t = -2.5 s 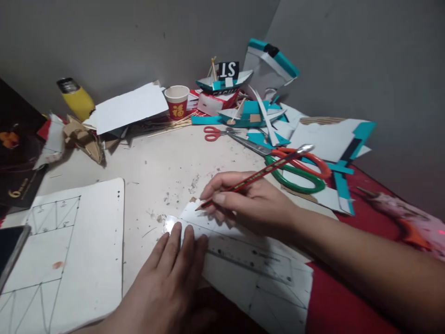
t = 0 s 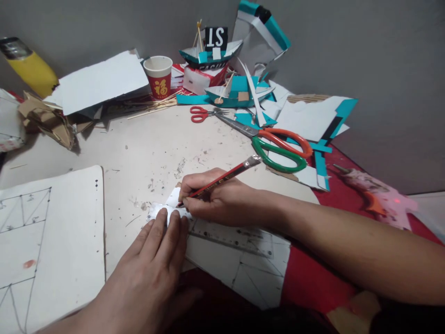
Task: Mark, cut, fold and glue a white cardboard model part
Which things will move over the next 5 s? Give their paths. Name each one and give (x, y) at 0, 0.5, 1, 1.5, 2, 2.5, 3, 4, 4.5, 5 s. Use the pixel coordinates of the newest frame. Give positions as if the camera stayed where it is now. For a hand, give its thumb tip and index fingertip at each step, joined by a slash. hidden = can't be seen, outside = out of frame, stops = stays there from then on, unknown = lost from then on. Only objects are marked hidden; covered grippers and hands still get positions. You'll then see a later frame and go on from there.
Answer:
red pencil: (220, 181) (225, 182) (224, 186) (224, 185) (254, 162) (213, 186) (209, 184) (210, 194) (211, 196) (218, 181)
clear plastic ruler: (212, 231) (213, 231) (213, 232) (212, 231) (212, 242) (212, 250) (209, 264) hidden hidden (215, 276)
left hand: (194, 282)/(187, 224) (193, 284)/(187, 225) (193, 284)/(186, 224) (198, 283)/(187, 224) (196, 280)/(192, 246) (183, 266)/(192, 244) (173, 283)/(187, 278) (165, 244)/(156, 232) (160, 245)/(155, 234) (155, 260)/(164, 262)
right hand: (189, 203)/(189, 210) (197, 205)/(209, 213) (202, 209)/(214, 213) (207, 208)/(221, 215) (198, 158)/(190, 168) (187, 183)/(174, 179) (187, 189)/(173, 178) (181, 196)/(171, 185) (181, 194)/(170, 186) (193, 179)/(182, 175)

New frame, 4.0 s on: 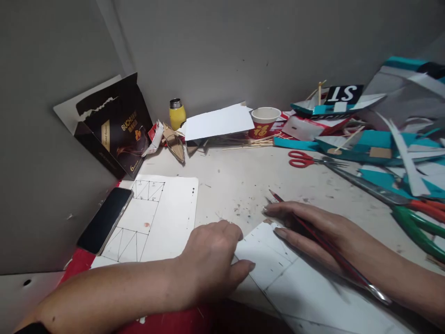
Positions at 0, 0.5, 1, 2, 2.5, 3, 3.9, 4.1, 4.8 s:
red pencil: (323, 243) (326, 246) (338, 234) outside outside hidden (396, 209) (395, 212) (389, 217)
clear plastic ruler: hidden hidden outside outside outside (266, 261) (262, 242) (270, 244) (268, 260)
white cardboard piece with pencil lines: (306, 288) (306, 288) (306, 288) (310, 325) (303, 312) (296, 300) stops
left hand: (249, 265)/(239, 249) (243, 263)/(239, 250) (243, 272)/(251, 281) (267, 310)/(247, 292) outside (253, 268)/(262, 241) (258, 251)/(259, 223) (261, 248)/(262, 223) (275, 232)/(303, 217)
right hand: (278, 228)/(265, 213) (280, 227)/(265, 214) (299, 217)/(282, 209) outside/(363, 309) unknown

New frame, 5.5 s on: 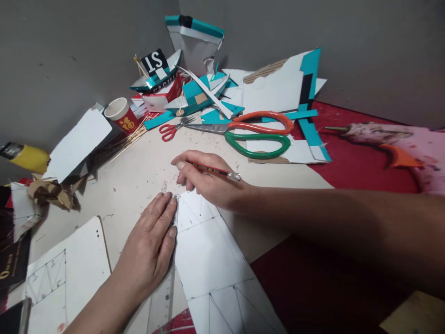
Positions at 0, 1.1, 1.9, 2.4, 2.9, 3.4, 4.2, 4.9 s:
clear plastic ruler: (167, 269) (159, 263) (155, 266) (147, 269) (145, 270) (141, 254) (171, 262) (170, 262)
left hand: (173, 231)/(179, 201) (164, 232)/(174, 202) (160, 232)/(167, 201) (155, 231)/(164, 203) (157, 232)/(154, 200) (146, 223)/(146, 215) (168, 221)/(164, 198) (170, 223)/(163, 196)

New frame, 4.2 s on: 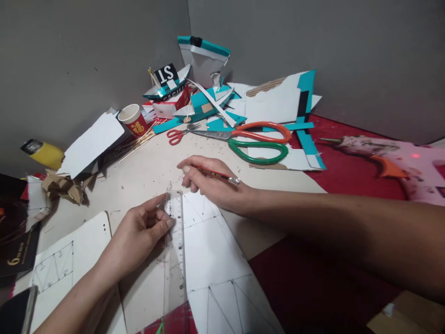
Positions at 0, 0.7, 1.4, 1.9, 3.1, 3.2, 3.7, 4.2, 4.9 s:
red pencil: (210, 173) (210, 174) (212, 173) (209, 174) (210, 175) (210, 175) (229, 151) (241, 193) (208, 209)
clear plastic ruler: (175, 255) (173, 255) (177, 257) (179, 253) (180, 249) (180, 250) (178, 256) (167, 264) (160, 237)
left hand: (174, 217)/(170, 197) (175, 219)/(169, 194) (178, 220)/(185, 198) (177, 220)/(187, 197) (176, 219)/(184, 195) (176, 219)/(185, 195) (177, 219)/(181, 195) (161, 213)/(157, 193) (170, 231)/(155, 190)
right hand: (185, 168)/(178, 173) (185, 168)/(177, 172) (186, 169)/(178, 172) (186, 168)/(179, 172) (185, 167)/(178, 172) (186, 167)/(178, 172) (187, 143)/(179, 162) (189, 187)/(180, 192) (157, 207)/(159, 201)

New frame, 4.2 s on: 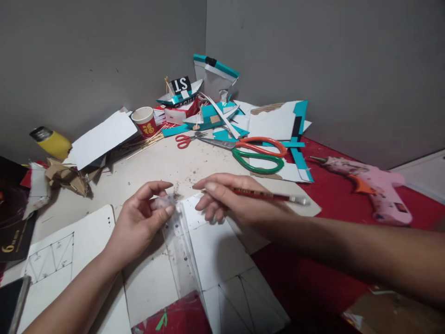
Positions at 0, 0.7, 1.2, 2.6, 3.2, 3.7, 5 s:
red pencil: (250, 193) (224, 202) (232, 188) (222, 194) (222, 196) (259, 189) (242, 191)
clear plastic ruler: (179, 252) (174, 227) (174, 246) (186, 248) (186, 246) (186, 247) (187, 251)
left hand: (176, 206)/(171, 188) (184, 222)/(171, 185) (182, 204)/(175, 200) (179, 229)/(191, 202) stops
right hand: (203, 185)/(193, 189) (177, 198)/(179, 193) (203, 178)/(197, 178) (200, 184)/(194, 183) (200, 187)/(194, 184) (212, 170)/(197, 186) (207, 201)/(206, 201)

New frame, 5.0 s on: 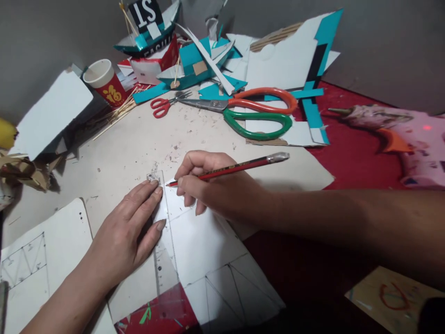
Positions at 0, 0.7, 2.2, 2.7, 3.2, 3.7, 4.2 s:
red pencil: (228, 170) (220, 180) (225, 178) (217, 182) (217, 184) (221, 183) (223, 184)
right hand: (184, 186)/(182, 187) (179, 190)/(178, 191) (182, 186)/(180, 190) (176, 187)/(176, 191) (179, 188)/(175, 193) (181, 192)/(178, 198) (184, 196)/(178, 201)

